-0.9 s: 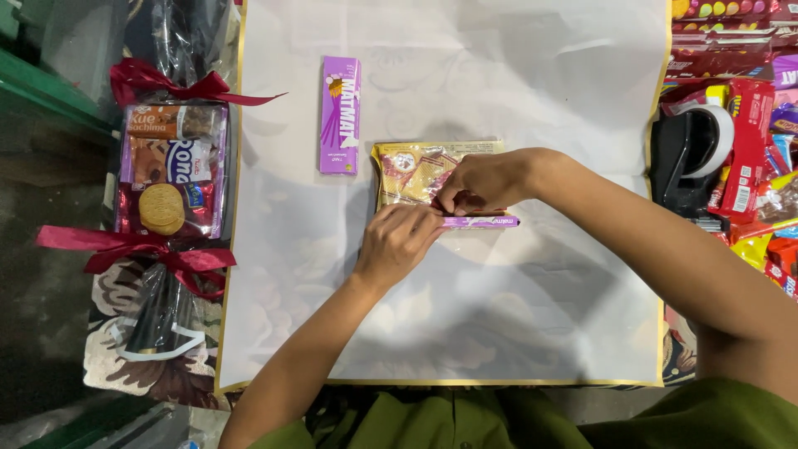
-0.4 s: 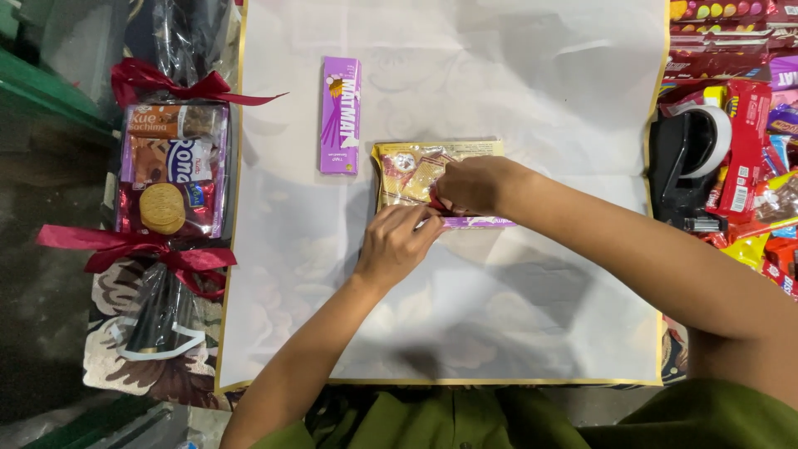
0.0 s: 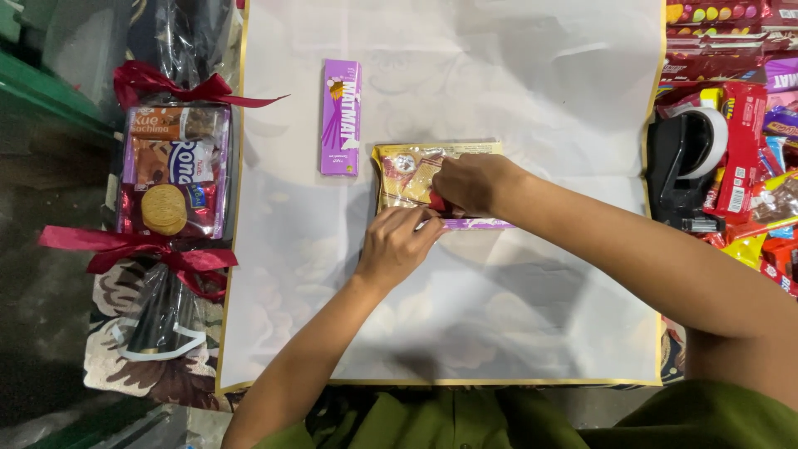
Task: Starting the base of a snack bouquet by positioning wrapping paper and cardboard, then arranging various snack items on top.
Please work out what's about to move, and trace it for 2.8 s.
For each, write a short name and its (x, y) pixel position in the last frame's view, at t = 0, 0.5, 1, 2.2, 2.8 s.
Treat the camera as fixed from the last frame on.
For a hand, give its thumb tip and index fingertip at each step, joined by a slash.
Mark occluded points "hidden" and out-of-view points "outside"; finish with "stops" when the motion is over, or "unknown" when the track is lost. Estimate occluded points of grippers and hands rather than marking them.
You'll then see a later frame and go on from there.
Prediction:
left hand: (444, 221)/(434, 223) (445, 220)/(434, 222) (444, 222)/(433, 223) (405, 230)/(416, 221) (406, 229)/(411, 215)
right hand: (458, 215)/(462, 200) (459, 210)/(459, 189) (456, 200)/(463, 188) (472, 223)/(466, 219) (707, 203)/(706, 217)

